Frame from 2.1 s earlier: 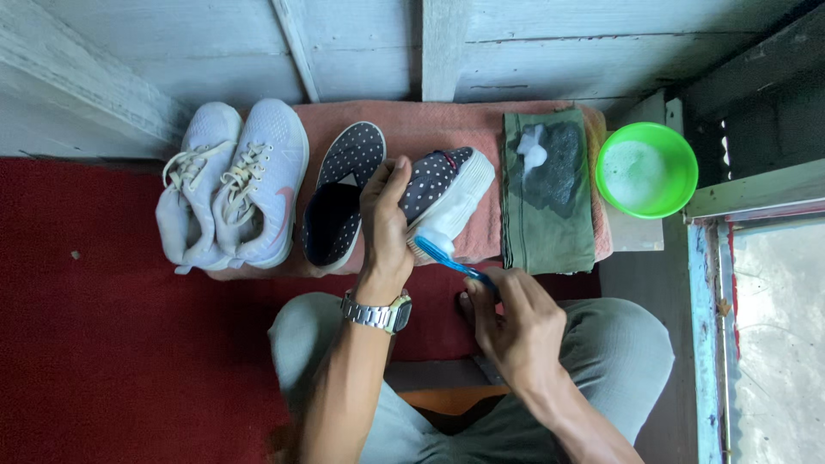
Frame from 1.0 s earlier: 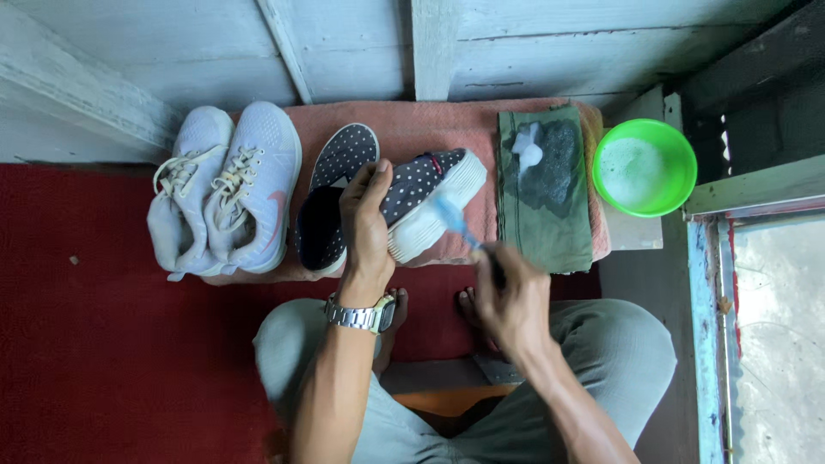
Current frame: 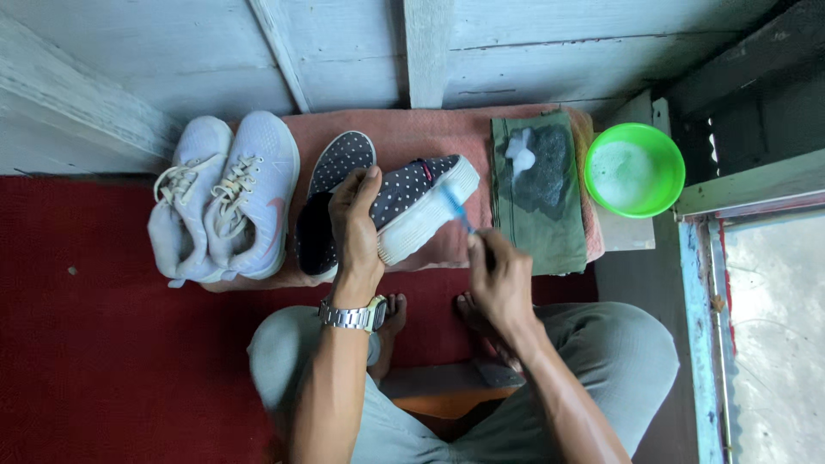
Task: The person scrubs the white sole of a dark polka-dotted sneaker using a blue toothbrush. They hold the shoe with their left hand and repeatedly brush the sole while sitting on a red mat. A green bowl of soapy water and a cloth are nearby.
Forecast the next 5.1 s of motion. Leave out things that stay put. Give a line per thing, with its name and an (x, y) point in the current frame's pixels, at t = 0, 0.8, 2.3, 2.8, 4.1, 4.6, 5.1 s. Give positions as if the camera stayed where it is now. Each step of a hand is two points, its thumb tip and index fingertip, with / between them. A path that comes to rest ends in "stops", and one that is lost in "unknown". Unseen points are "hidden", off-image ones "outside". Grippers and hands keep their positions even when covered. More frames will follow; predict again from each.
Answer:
blue toothbrush: (468, 227) (461, 240) (483, 212) (464, 235) (476, 229) (475, 227) (492, 208)
right hand: (470, 240)/(466, 250) (460, 248)/(463, 257) (484, 223)/(483, 234) (466, 246)/(464, 257) (475, 238)/(477, 252) (475, 234)/(478, 251) (494, 215)/(494, 229)

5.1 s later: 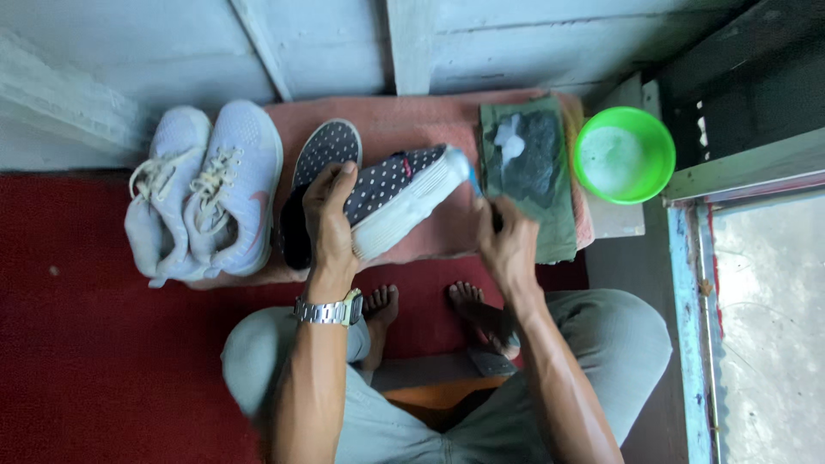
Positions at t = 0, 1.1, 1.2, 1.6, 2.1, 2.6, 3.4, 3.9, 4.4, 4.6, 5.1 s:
blue toothbrush: (478, 195) (478, 189) (471, 197) (465, 208) (463, 205) (482, 190) (465, 192) (427, 229) (475, 198) (474, 196) (490, 188)
left hand: (359, 166)/(360, 191) (356, 161)/(359, 182) (357, 159)/(358, 179) (353, 162)/(353, 184) (354, 161)/(358, 184) (351, 163)/(356, 182) (346, 155)/(351, 181) (342, 155)/(350, 176) (355, 155)/(356, 179) (354, 161)/(356, 184) (358, 161)/(363, 189)
right hand: (481, 202)/(481, 216) (484, 198)/(482, 207) (473, 206)/(476, 217) (462, 213)/(465, 223) (461, 211)/(463, 220) (481, 197)/(484, 206) (465, 201)/(448, 217) (424, 240)/(413, 257) (471, 206)/(478, 202) (470, 200)/(479, 205) (486, 195)/(496, 196)

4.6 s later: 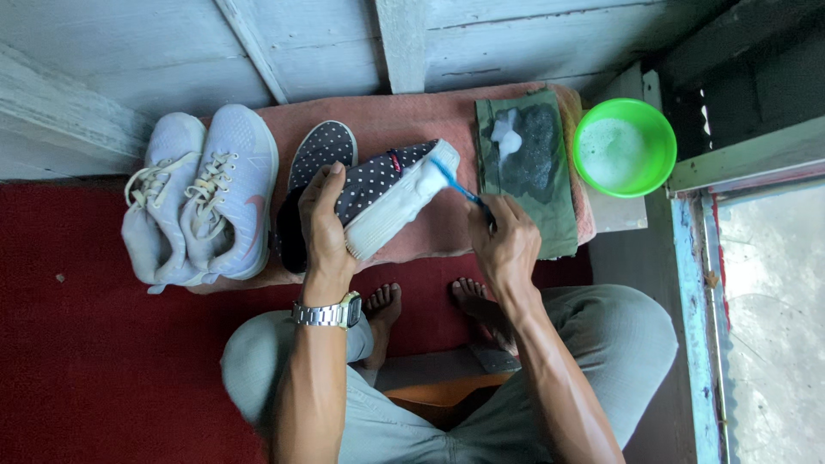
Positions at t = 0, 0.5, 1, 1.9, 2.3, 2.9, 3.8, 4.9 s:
blue toothbrush: (470, 197) (487, 188) (456, 211) (459, 220) (450, 225) (445, 233) (430, 249) (453, 233)
right hand: (466, 201)/(477, 206) (483, 195)/(494, 196) (455, 215)/(457, 216) (463, 230)/(457, 232) (449, 236)/(449, 239) (445, 244)/(444, 240) (435, 264)/(435, 259) (453, 242)/(455, 239)

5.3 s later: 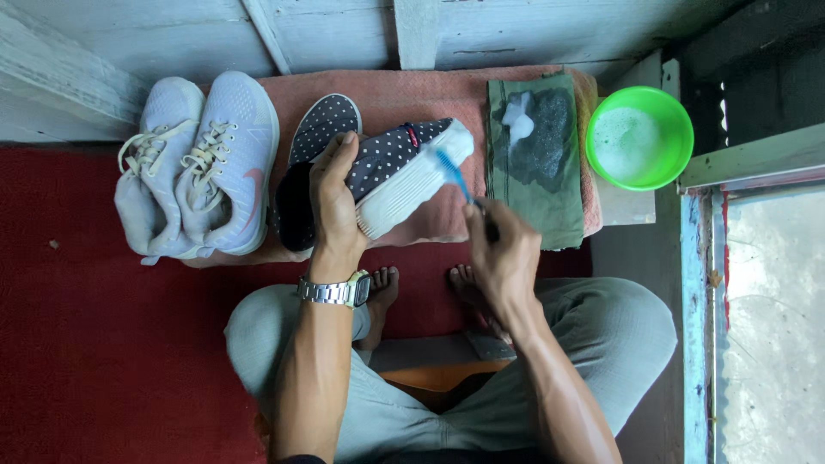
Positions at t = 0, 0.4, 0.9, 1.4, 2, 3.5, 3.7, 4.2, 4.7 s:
blue toothbrush: (467, 195) (438, 212) (463, 182) (474, 180) (472, 188) (431, 241) (453, 218) (435, 245) (457, 231)
left hand: (354, 134)/(363, 155) (340, 128)/(350, 150) (339, 129)/(350, 145) (352, 142)/(352, 168) (354, 139)/(354, 165) (373, 138)/(372, 170) (370, 137)/(370, 171) (373, 139)/(374, 165) (345, 126)/(371, 156)
right hand: (467, 208)/(469, 204) (435, 226)/(436, 223) (452, 191)/(459, 194) (473, 189)/(469, 198) (475, 200)/(473, 200) (433, 253)/(430, 246) (450, 229)/(451, 223) (431, 257)/(435, 250) (456, 247)/(456, 241)

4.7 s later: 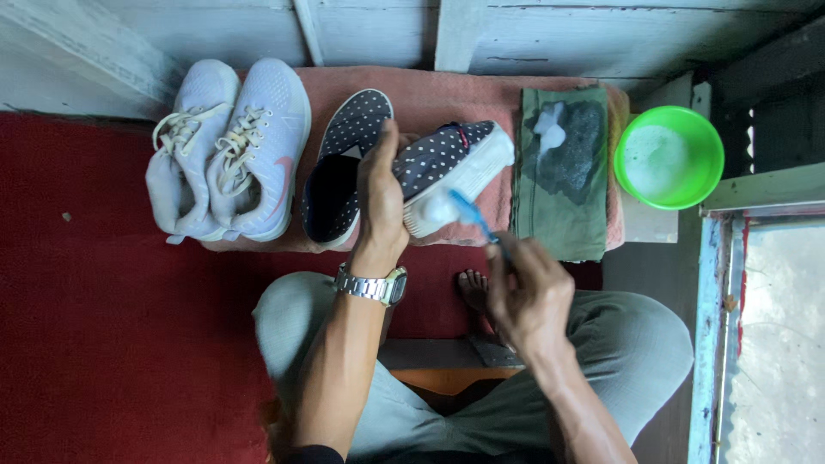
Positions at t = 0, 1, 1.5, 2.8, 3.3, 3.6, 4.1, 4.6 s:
blue toothbrush: (490, 235) (478, 253) (493, 232) (484, 236) (489, 228) (489, 223) (459, 234) (465, 221)
left hand: (390, 122)/(411, 153) (361, 127)/(385, 171) (356, 130)/(377, 170) (357, 130)/(377, 170) (353, 127)/(373, 167) (357, 130)/(372, 169) (355, 127)/(362, 169) (352, 129)/(359, 170)
right hand: (487, 250)/(487, 244) (481, 264)/(482, 258) (497, 246)/(497, 236) (490, 260)/(486, 229) (493, 245)/(489, 224) (495, 239)/(488, 218) (462, 250)/(455, 235) (472, 236)/(468, 223)

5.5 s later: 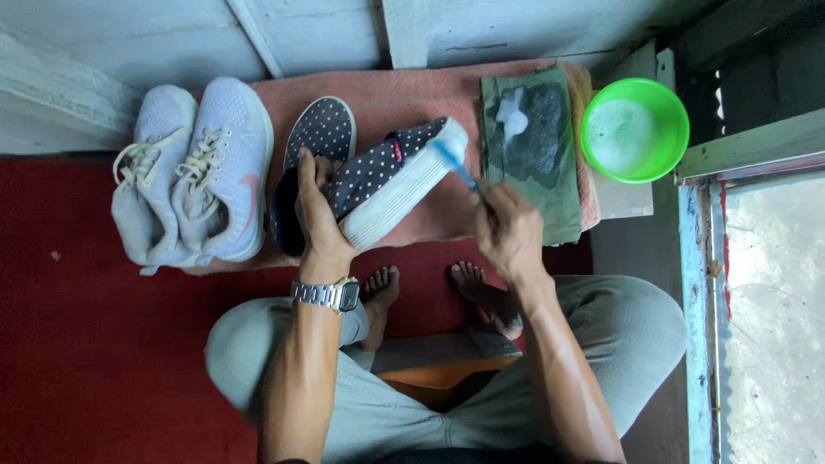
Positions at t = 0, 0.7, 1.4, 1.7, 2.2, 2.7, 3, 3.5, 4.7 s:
dark polka-dotted sneaker: (393, 182) (397, 187) (404, 212) (398, 209) (396, 213) (395, 212) (398, 208) stops
blue toothbrush: (469, 182) (473, 182) (462, 199) (458, 187) (460, 182) (456, 200) (435, 229) (481, 162) (463, 164)
left hand: (307, 145)/(320, 187) (288, 149)/(330, 191) (389, 185)/(389, 217) (380, 188)/(382, 206) (388, 191)/(386, 211) (380, 188)/(383, 208) (390, 184)/(386, 207) (382, 185)/(382, 207) (380, 182)/(376, 205)
right hand: (470, 197)/(471, 204) (477, 198)/(477, 189) (473, 207)/(467, 201) (473, 196)/(470, 193) (479, 192)/(469, 181) (446, 221)/(444, 219) (423, 245)/(422, 247) (496, 176)/(494, 172) (472, 163)/(476, 168)

